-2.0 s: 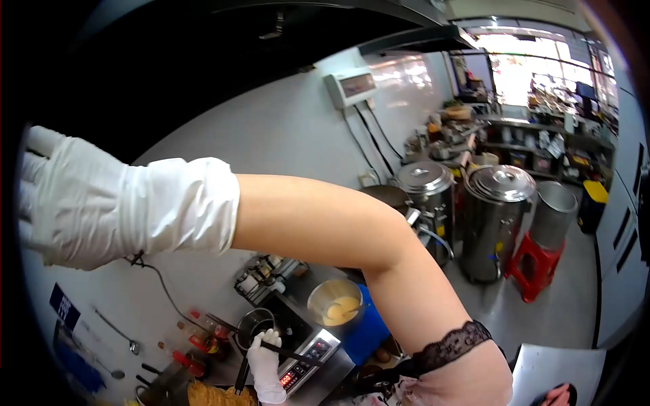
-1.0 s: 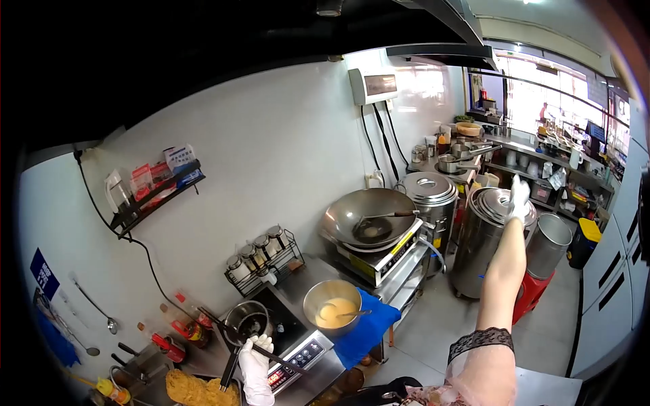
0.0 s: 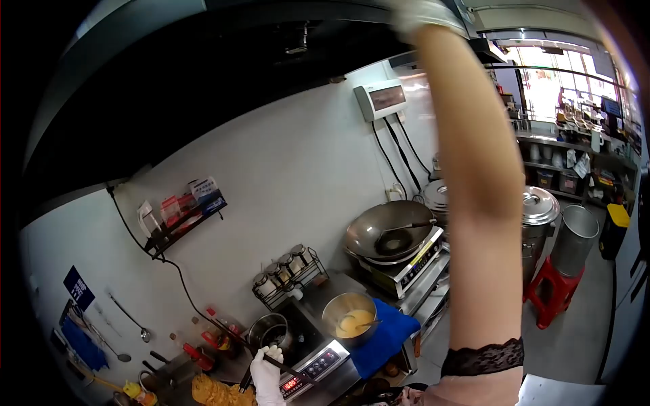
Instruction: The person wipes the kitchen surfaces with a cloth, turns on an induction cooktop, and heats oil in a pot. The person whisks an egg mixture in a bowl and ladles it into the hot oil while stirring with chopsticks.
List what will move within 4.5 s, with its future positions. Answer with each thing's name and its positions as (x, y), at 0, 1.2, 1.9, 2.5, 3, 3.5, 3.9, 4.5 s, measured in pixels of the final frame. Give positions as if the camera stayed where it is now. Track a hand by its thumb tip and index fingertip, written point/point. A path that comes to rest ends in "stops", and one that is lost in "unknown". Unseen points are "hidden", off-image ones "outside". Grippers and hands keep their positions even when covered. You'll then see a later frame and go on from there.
long dark chopsticks: (266, 357) (291, 337) (262, 356) (256, 359) (256, 363) (252, 364) (248, 365) (244, 367)
steel ladle: (361, 325) (352, 320) (351, 315) (352, 309) (354, 317) (352, 316) (356, 318) (366, 321)
left hand: (255, 351)/(264, 350) (301, 338)/(303, 340) (273, 359)/(275, 359) (256, 358)/(268, 358) (260, 362)/(269, 362) (256, 363)/(265, 362) (252, 366)/(261, 365) (248, 368)/(257, 367)
right hand: outside (359, 322)/(363, 315) (356, 321)/(355, 320) (359, 315)/(357, 313) (362, 304)/(362, 309) (364, 298)/(365, 305) (368, 301)/(369, 307) (379, 300)/(380, 307)

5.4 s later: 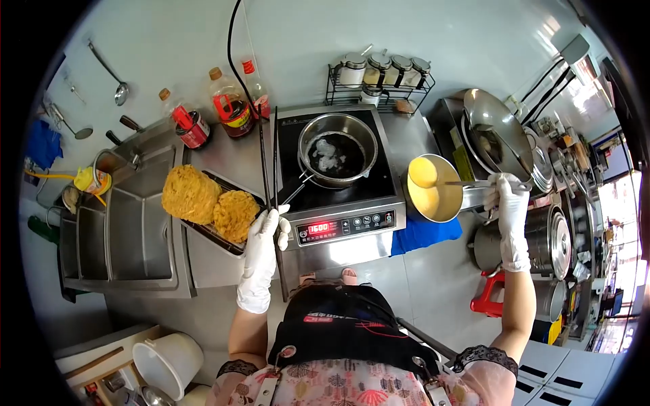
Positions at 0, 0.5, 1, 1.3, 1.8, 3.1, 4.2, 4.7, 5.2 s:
long dark chopsticks: (271, 203) (240, 216) (231, 221) (229, 223) stops
steel ladle: (454, 183) (381, 132) (364, 137) (360, 138) (359, 141) (347, 142) (340, 134) stops
left hand: (274, 210)/(287, 208) (244, 222)/(258, 218) (235, 227)/(249, 222) (233, 229)/(247, 224) stops
right hand: (502, 175)/(492, 180) (425, 111)/(418, 118) (397, 117)/(390, 125) (394, 119)/(387, 126) (393, 122)/(387, 129) (384, 122)/(378, 130) (378, 114)/(370, 122) stops

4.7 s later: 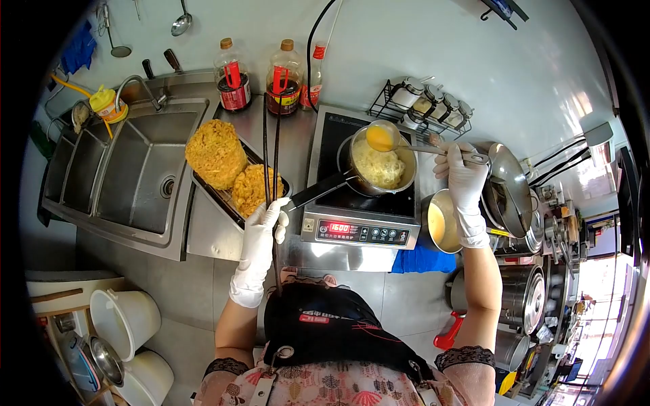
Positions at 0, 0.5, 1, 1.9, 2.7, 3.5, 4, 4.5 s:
steel ladle: (415, 148) (416, 148) (417, 146) (420, 144) (420, 142) (424, 142) stops

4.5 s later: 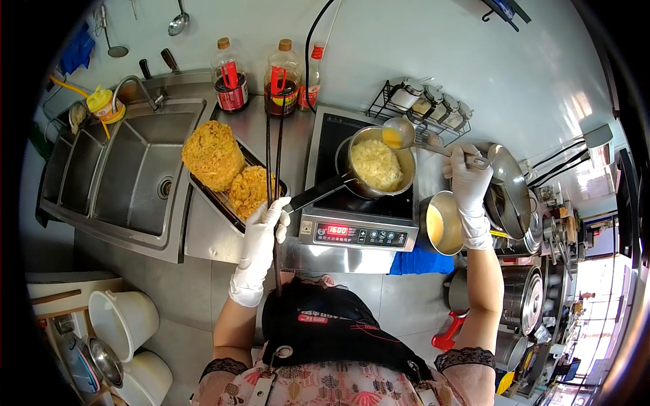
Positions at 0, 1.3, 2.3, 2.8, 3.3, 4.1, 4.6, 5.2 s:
right hand: (454, 147)/(448, 147) (457, 150)/(452, 150) (454, 149)/(450, 148) (453, 149)/(449, 147) (445, 151)/(442, 150) (439, 165)/(436, 162) (441, 162)/(439, 160) (445, 165)/(442, 162)

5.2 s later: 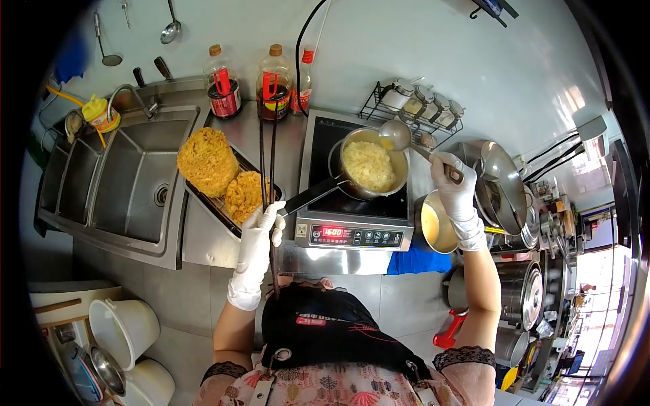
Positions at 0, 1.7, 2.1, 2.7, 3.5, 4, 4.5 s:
long dark chopsticks: (268, 198) (272, 197) (277, 196) (274, 195) (278, 193) (281, 194) (298, 195)
steel ladle: (418, 149) (421, 155) (423, 158) (401, 159) (393, 160) (396, 155) (428, 172)
left hand: (273, 206)/(285, 206) (278, 206)/(289, 205) (282, 204)/(294, 204) (279, 204)/(290, 203) (282, 201)/(294, 202) (287, 203)/(297, 203) (299, 202)/(311, 207)
right hand: (435, 163)/(433, 160) (433, 178)/(431, 172) (431, 191)/(433, 181) (414, 191)/(408, 185) (400, 207)/(398, 191) (403, 209)/(402, 193) (459, 197)/(452, 193)

